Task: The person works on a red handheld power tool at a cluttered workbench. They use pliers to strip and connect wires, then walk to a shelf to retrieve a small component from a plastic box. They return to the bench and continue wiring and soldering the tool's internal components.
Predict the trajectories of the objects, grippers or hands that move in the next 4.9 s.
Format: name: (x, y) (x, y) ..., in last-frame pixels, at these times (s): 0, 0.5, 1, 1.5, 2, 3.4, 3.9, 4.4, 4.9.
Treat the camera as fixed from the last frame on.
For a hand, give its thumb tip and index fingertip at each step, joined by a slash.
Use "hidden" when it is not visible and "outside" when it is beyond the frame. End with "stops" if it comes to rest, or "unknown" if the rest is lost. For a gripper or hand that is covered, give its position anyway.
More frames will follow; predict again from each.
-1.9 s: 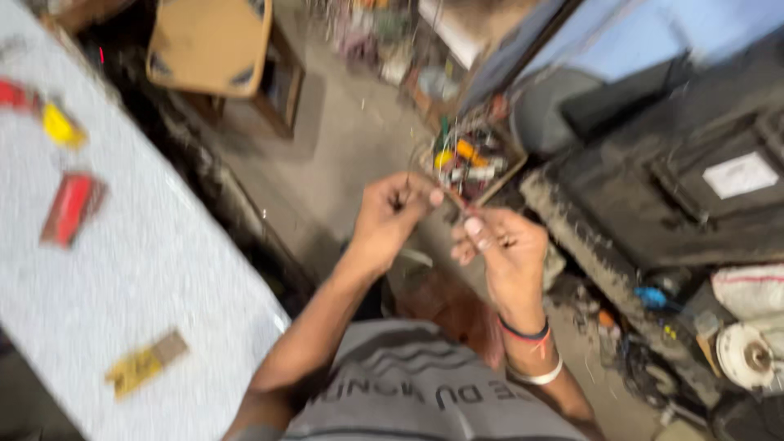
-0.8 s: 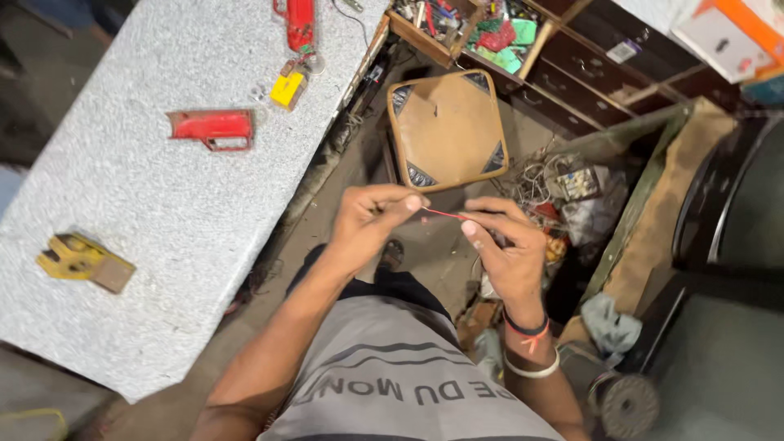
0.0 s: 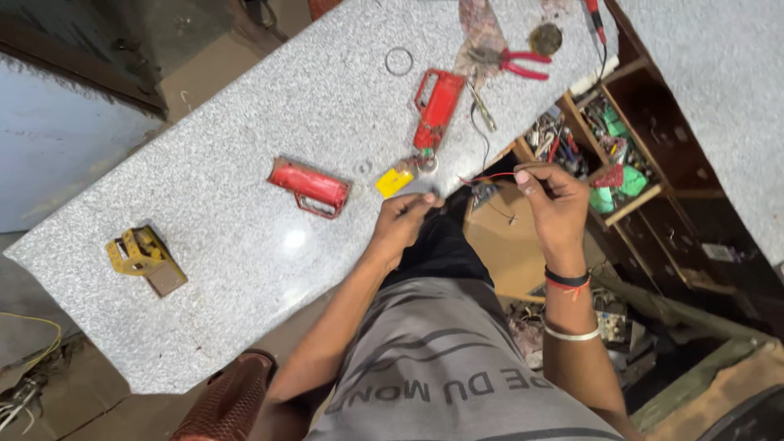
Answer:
thin red and black wire: (488, 181) (480, 119) (488, 93) (492, 86) (497, 99) stops
red plastic casing half with wiring: (436, 108) (436, 108) (436, 108) (436, 108) (436, 108) (429, 105) (456, 105) (452, 129) (452, 126)
small black socket: hidden hidden (414, 169) (444, 169) (429, 212) (449, 96) (481, 82) (460, 118) (445, 135)
small metal hex nut: hidden hidden (403, 158) (438, 162) hidden hidden hidden hidden hidden
left hand: (430, 200)/(438, 211) (352, 171)/(377, 164) (362, 186)/(377, 127) (400, 180)/(421, 144) (392, 220)/(412, 197) (417, 129)/(397, 139) (434, 129)/(432, 134) (447, 156)/(434, 140) (447, 150)/(425, 137)
right hand: (520, 177)/(521, 174) (505, 105)/(496, 107) (510, 95)/(508, 92) (497, 62)/(497, 61) (489, 67)/(489, 52) (450, 104)/(447, 92) (481, 79)/(485, 65) (462, 123)/(464, 115) (450, 138)/(449, 132)

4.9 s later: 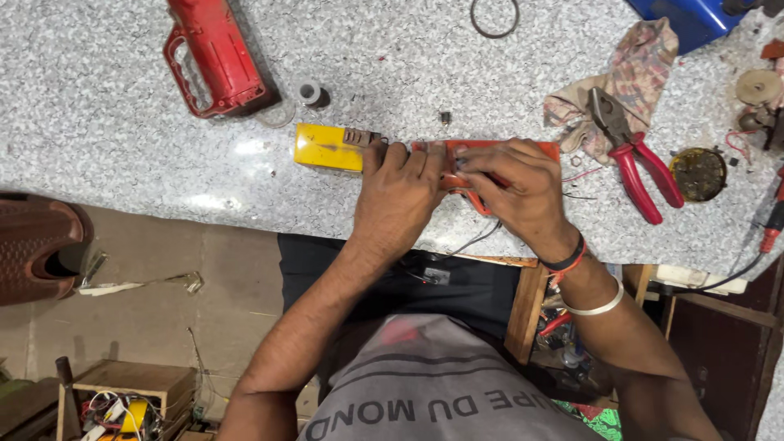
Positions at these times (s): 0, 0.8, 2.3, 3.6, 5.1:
red plastic casing half with wiring: (480, 165) (476, 169) (506, 130) (501, 138) (496, 141)
left hand: (447, 189)/(435, 144) (450, 188)/(441, 141) (465, 152)/(447, 135) (447, 143)/(464, 133) (449, 169)/(461, 117)
right hand: (465, 175)/(469, 164) (489, 170)/(490, 162) (525, 206)/(526, 198) (466, 160)/(469, 126) (457, 191)/(467, 147)

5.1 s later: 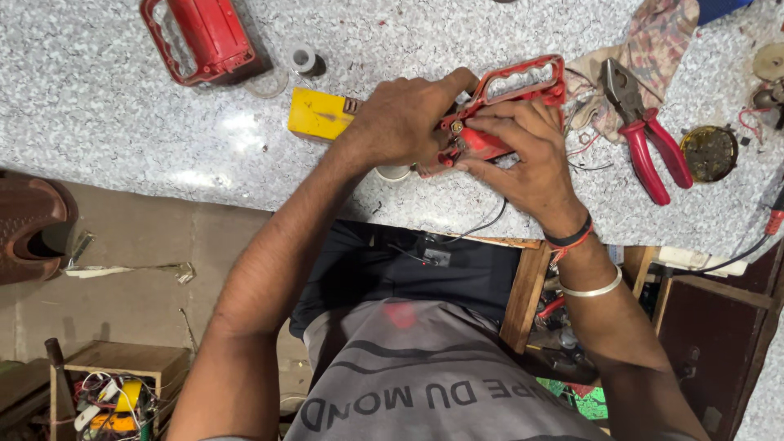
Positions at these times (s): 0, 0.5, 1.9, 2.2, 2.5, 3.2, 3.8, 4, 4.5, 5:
left hand: (451, 146)/(465, 90) (457, 141)/(462, 95) (449, 144)/(457, 111) (450, 148)/(455, 116) (445, 146)/(456, 116) (455, 145)/(458, 114) (447, 142)/(457, 114) (453, 145)/(457, 114) (448, 143)/(451, 117) (449, 139)/(468, 87)
right hand: (460, 169)/(472, 122) (457, 169)/(470, 127) (455, 177)/(473, 130) (455, 176)/(472, 132) (455, 178)/(470, 137) (456, 175)/(472, 136) (456, 175)/(468, 124) (454, 174)/(472, 130) (454, 175)/(468, 124) (469, 142)/(468, 126)

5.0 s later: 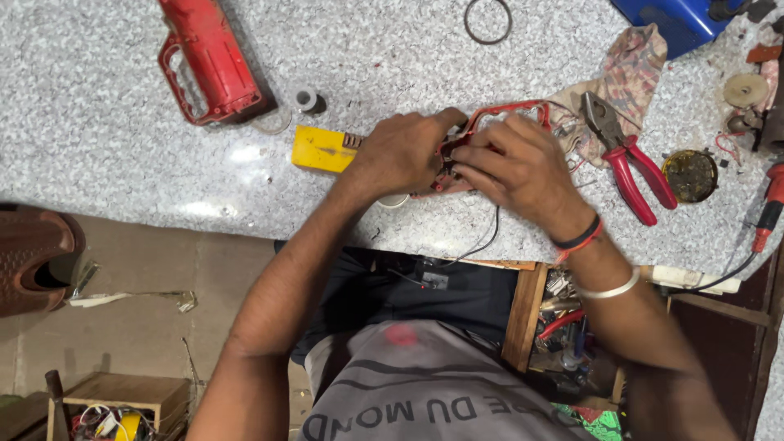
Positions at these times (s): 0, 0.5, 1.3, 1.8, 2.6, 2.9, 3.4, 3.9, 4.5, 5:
red plastic casing half with wiring: (490, 141) (472, 167) (471, 167) (467, 166) (489, 152) stops
right hand: (462, 170)/(460, 155) (462, 170)/(456, 154) (460, 166)/(457, 152) (465, 167)/(456, 150) (456, 201)/(462, 153) (457, 202)/(459, 157) (450, 193)/(457, 155) stops

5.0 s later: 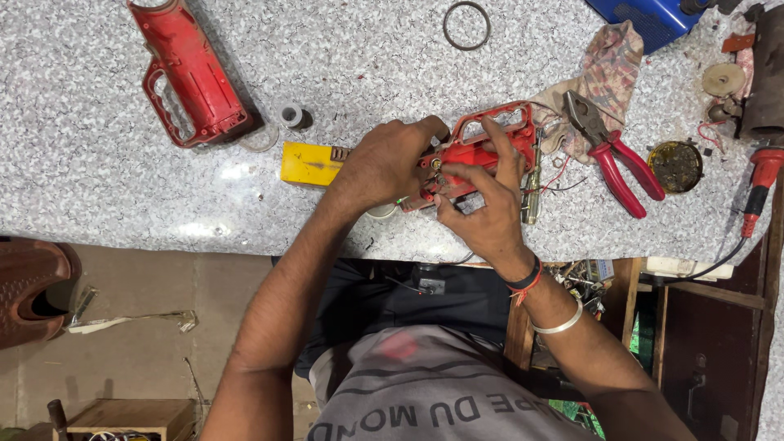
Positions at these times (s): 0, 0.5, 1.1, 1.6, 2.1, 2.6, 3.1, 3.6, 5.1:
red plastic casing half with wiring: (475, 153) (475, 154) (475, 153) (475, 154) (475, 152) (476, 152) (470, 156) (468, 152) (469, 111)
left hand: (431, 177)/(440, 137) (432, 173)/(442, 134) (431, 178)/(439, 137) (430, 179)/(440, 136) (427, 175)/(438, 137) (428, 180)/(437, 138) (423, 185)/(434, 140) (421, 186)/(431, 147) (410, 170)/(421, 108)
right hand: (442, 201)/(447, 169) (440, 201)/(450, 168) (441, 202)/(449, 172) (440, 202)/(447, 166) (440, 201)/(448, 163) (442, 200)/(446, 167) (434, 200)/(443, 165) (433, 199)/(441, 168) (436, 154)/(443, 141)

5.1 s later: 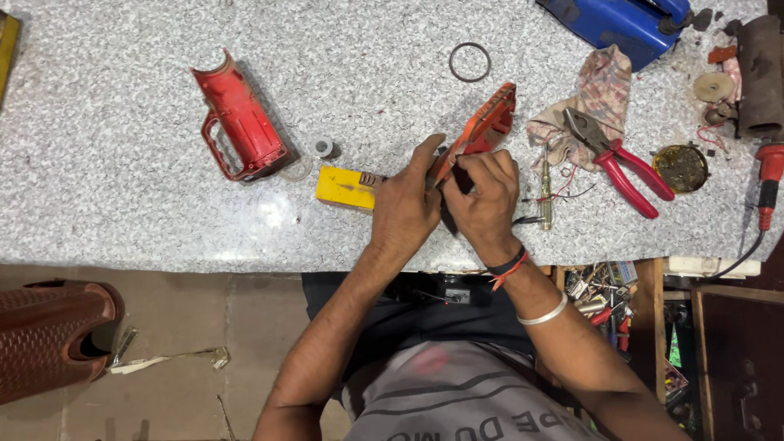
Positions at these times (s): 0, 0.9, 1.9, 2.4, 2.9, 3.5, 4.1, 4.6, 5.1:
red plastic casing half with wiring: (478, 132) (478, 141) (487, 110) (488, 115) (490, 120) (490, 116) (494, 111) (502, 116) (504, 116)
red-handled pliers: (610, 154) (609, 154) (464, 206) (459, 207) (454, 201) (452, 200) (456, 210) (460, 203) (458, 203)
left hand: (429, 189)/(435, 133) (448, 173)/(440, 147) (407, 164)/(431, 119) (414, 159)/(432, 120) (417, 158)/(434, 122) (412, 160)/(428, 122) (415, 159)/(431, 122) (425, 159)/(438, 121) (427, 158)/(438, 121)
right hand: (451, 173)/(457, 161) (620, 189)/(641, 161) (479, 252)/(424, 240) (480, 260)/(423, 248) (480, 252)/(423, 241) (493, 241)/(426, 234) (479, 259)/(429, 245) (489, 256)/(432, 238) (482, 254)/(428, 239)

